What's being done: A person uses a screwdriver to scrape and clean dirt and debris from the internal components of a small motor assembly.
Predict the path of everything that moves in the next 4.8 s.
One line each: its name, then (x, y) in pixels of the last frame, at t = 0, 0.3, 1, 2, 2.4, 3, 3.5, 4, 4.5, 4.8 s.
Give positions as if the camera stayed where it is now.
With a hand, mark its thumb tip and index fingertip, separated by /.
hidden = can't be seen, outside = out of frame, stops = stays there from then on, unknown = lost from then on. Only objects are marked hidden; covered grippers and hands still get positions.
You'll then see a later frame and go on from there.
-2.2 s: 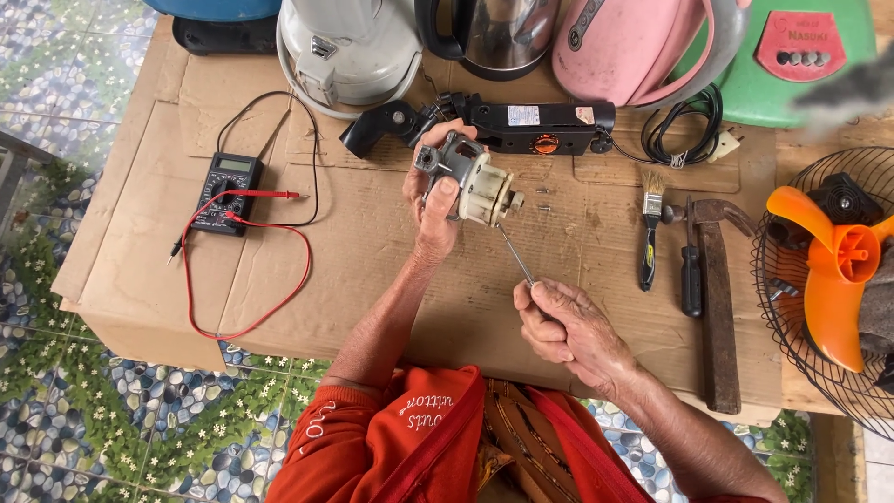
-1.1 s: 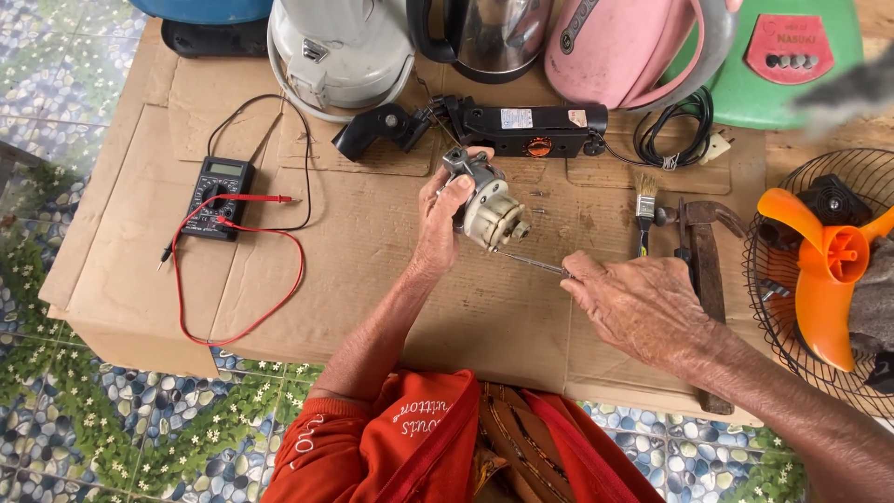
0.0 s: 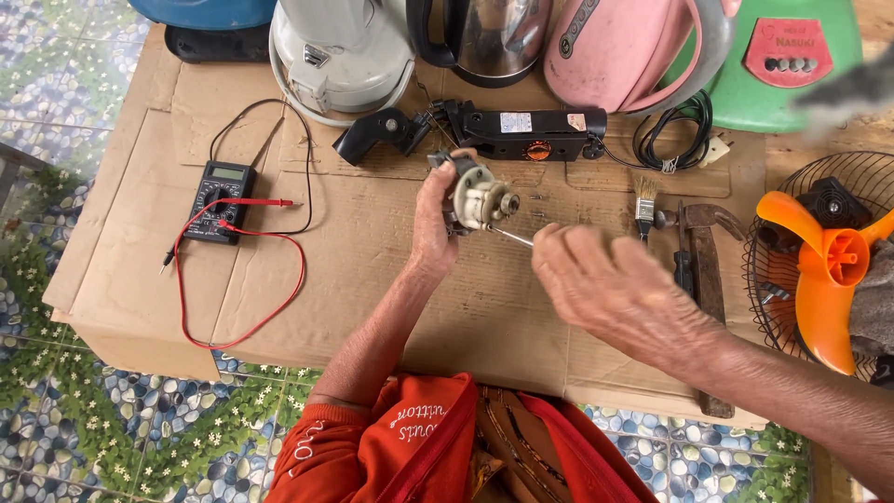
small metal motor with cream plastic gearbox: (475, 194) (476, 164) (490, 160) (486, 174) (493, 188) (504, 197) (495, 200) (490, 198) (477, 187) (469, 184)
clear-handled tester screwdriver: (531, 245) (588, 263) (535, 306) (527, 313) (529, 323) (537, 324) (548, 308) (555, 288) (546, 283) (541, 269)
left hand: (452, 164)/(474, 153) (426, 138)/(481, 104) (431, 143)/(495, 92) (430, 154)/(504, 109) (454, 170)/(519, 127) (487, 183)/(530, 144) (509, 185)/(534, 155) (497, 175)/(508, 144) (479, 160)/(481, 141) (463, 151)/(466, 137)
right hand: (579, 258)/(567, 238) (590, 280)/(583, 255) (544, 301)/(534, 346) (536, 306)/(536, 353) (540, 317)/(545, 359) (549, 319)/(548, 359) (559, 299)/(550, 337) (555, 291)/(569, 314) (547, 290)/(574, 288) (558, 279)/(570, 271)

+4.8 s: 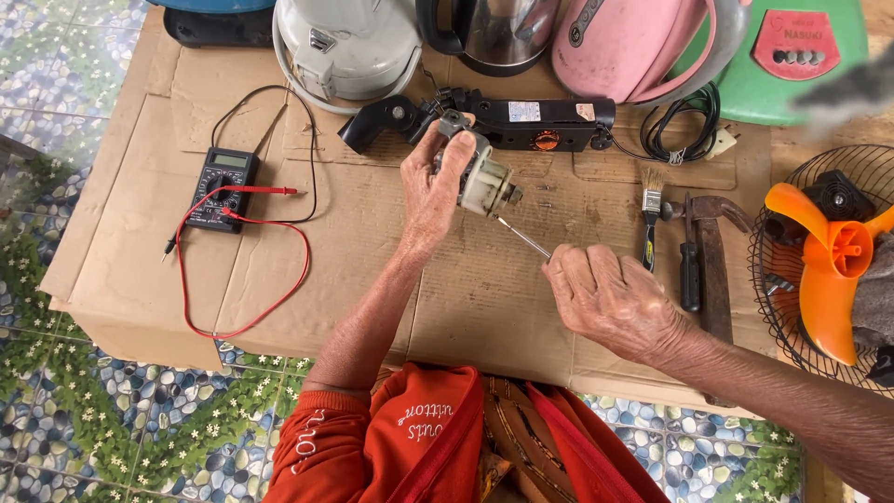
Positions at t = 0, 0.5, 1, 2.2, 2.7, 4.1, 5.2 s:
small metal motor with cream plastic gearbox: (474, 170) (501, 141) (503, 56) (467, 54) (466, 61) (474, 70) (498, 95)
clear-handled tester screwdriver: (548, 256) (603, 228) (617, 155) (562, 160) (550, 180) (556, 186) (583, 172)
left hand: (468, 136)/(470, 122) (457, 94)/(517, 88) (441, 14)/outside (395, 29)/outside (402, 33)/outside (414, 38)/outside (491, 57)/(521, 35)
right hand: (564, 265)/(576, 257) (607, 241)/(620, 221) (631, 171)/(618, 154) (557, 167)/(568, 155) (556, 187)/(549, 206) (560, 193)/(567, 198) (583, 173)/(589, 170)

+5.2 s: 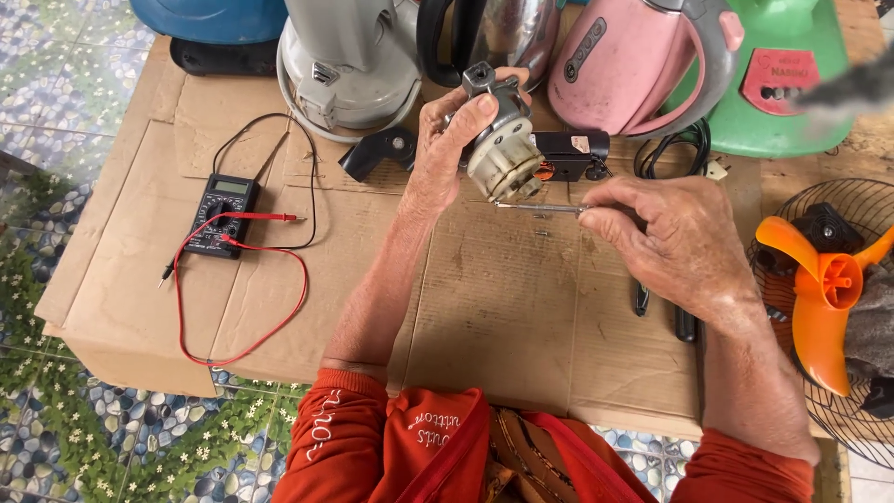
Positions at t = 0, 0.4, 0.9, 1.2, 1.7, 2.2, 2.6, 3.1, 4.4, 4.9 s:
small metal motor with cream plastic gearbox: (499, 136) (507, 135) (481, 103) (466, 90) (442, 96) (450, 95) (456, 94) (461, 98) (465, 103) (455, 96)
clear-handled tester screwdriver: (581, 210) (568, 200) (548, 176) (566, 164) (583, 187) (553, 203) (552, 201) (549, 206) (546, 210) (556, 205)
left hand: (492, 102)/(521, 79) (509, 99)/(524, 80) (454, 71)/(453, 55) (408, 75)/(431, 44) (369, 88)/(412, 30) (387, 75)/(433, 21) (397, 63)/(452, 18) (404, 64)/(462, 21) (447, 55)/(471, 45) (420, 60)/(444, 20)
right hand: (582, 211)/(587, 207) (566, 205)/(609, 203) (564, 194)/(565, 180) (564, 164)/(575, 155) (604, 192)/(592, 178) (548, 211)/(564, 192) (549, 210)/(558, 191) (552, 214)/(554, 196) (541, 207)/(549, 189) (552, 205)/(561, 198)

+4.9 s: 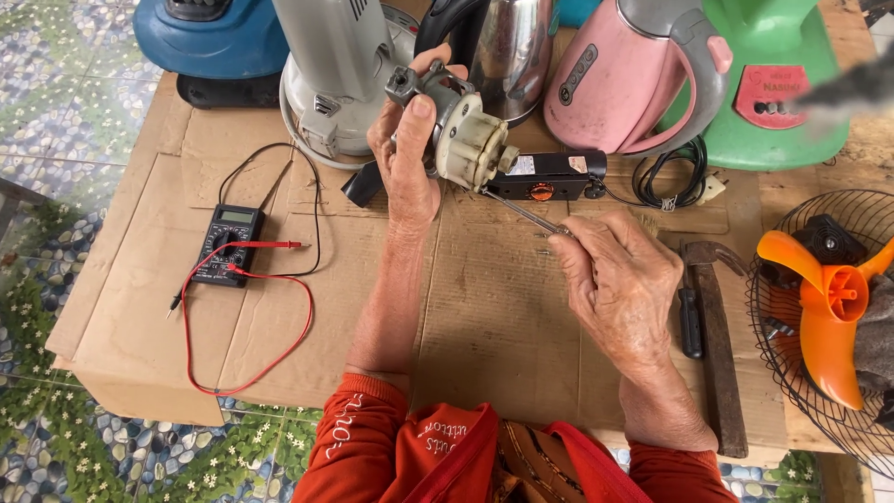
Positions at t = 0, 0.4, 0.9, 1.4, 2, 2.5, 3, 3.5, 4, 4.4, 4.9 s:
small metal motor with cream plastic gearbox: (455, 130) (450, 130) (454, 128) (453, 129) (456, 135) (459, 135) (436, 118) (446, 107) (442, 127) stops
clear-handled tester screwdriver: (559, 231) (555, 234) (553, 214) (560, 240) (558, 245) (557, 243) (559, 199) (565, 195) (554, 209) stops
left hand: (422, 100)/(443, 59) (414, 95)/(438, 62) (402, 88)/(451, 59) (395, 91)/(457, 57) (398, 102)/(459, 61) (403, 104)/(457, 61) (375, 96)/(421, 53) (375, 84)/(430, 40) (385, 95)/(437, 55) stops
right hand: (555, 232)/(564, 223) (545, 236)/(557, 212) (556, 228)/(560, 200) (576, 251)/(569, 227) (571, 252)/(571, 240) (570, 245)/(572, 241) (568, 205)/(576, 190) (566, 207)/(590, 181) (559, 212)/(577, 195) (562, 211)/(579, 197) (555, 215)/(575, 201)

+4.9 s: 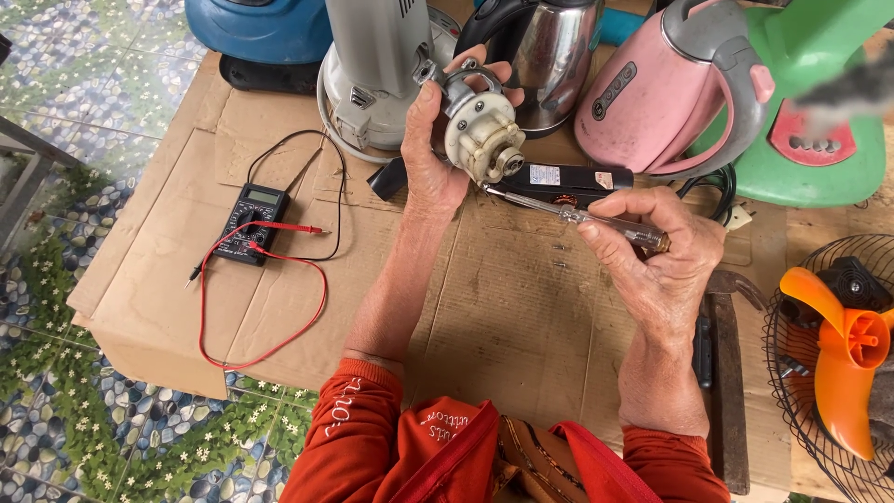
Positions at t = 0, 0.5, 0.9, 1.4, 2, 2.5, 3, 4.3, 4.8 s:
small metal motor with cream plastic gearbox: (479, 124) (457, 123) (447, 125) (440, 144) (445, 133) (427, 123) (422, 124) (445, 132) (452, 128)
clear-handled tester screwdriver: (577, 217) (564, 229) (557, 227) (556, 225) (533, 233) (534, 218) (549, 208) (565, 225) (563, 225)
left hand: (429, 86)/(480, 53) (410, 95)/(449, 45) (395, 96)/(433, 47) (402, 129)/(427, 67) (414, 98)/(428, 60) (386, 95)/(391, 58) (380, 112)/(378, 56) (401, 100)/(424, 61) (406, 91)/(430, 64)
right hand: (581, 220)/(602, 209) (567, 238)/(574, 219) (570, 243)/(569, 224) (563, 226)/(567, 219) (532, 244)/(545, 221) (528, 234)/(544, 205) (551, 209)/(556, 198) (554, 225)/(566, 210) (550, 218)/(569, 211)

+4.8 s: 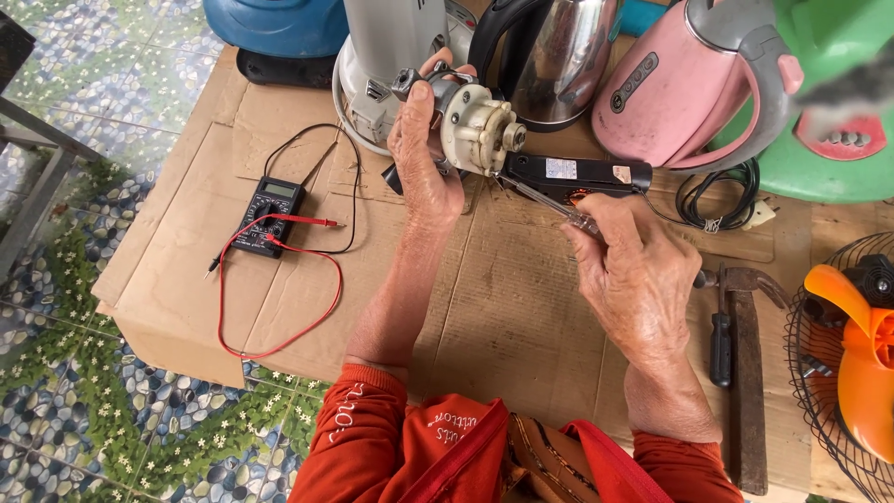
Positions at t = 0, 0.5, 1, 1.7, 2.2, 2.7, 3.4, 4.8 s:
small metal motor with cream plastic gearbox: (467, 123) (468, 121) (479, 123) (524, 142) (528, 145) (514, 187) (490, 202) (469, 196)
clear-handled tester screwdriver: (578, 221) (574, 210) (589, 210) (580, 202) (570, 189) (575, 192) (591, 226) (570, 225)
left hand: (421, 86)/(445, 58) (424, 85)/(441, 59) (435, 86)/(461, 64) (489, 108)/(503, 89) (498, 116)/(504, 97) (480, 151)/(510, 156) (463, 174)/(505, 171) (431, 180)/(480, 151)
right hand: (565, 214)/(584, 207) (578, 206)/(583, 202) (590, 203)/(589, 193) (553, 181)/(563, 192) (561, 187)/(572, 190) (563, 193)/(572, 189) (579, 237)/(595, 241) (580, 216)/(586, 209)

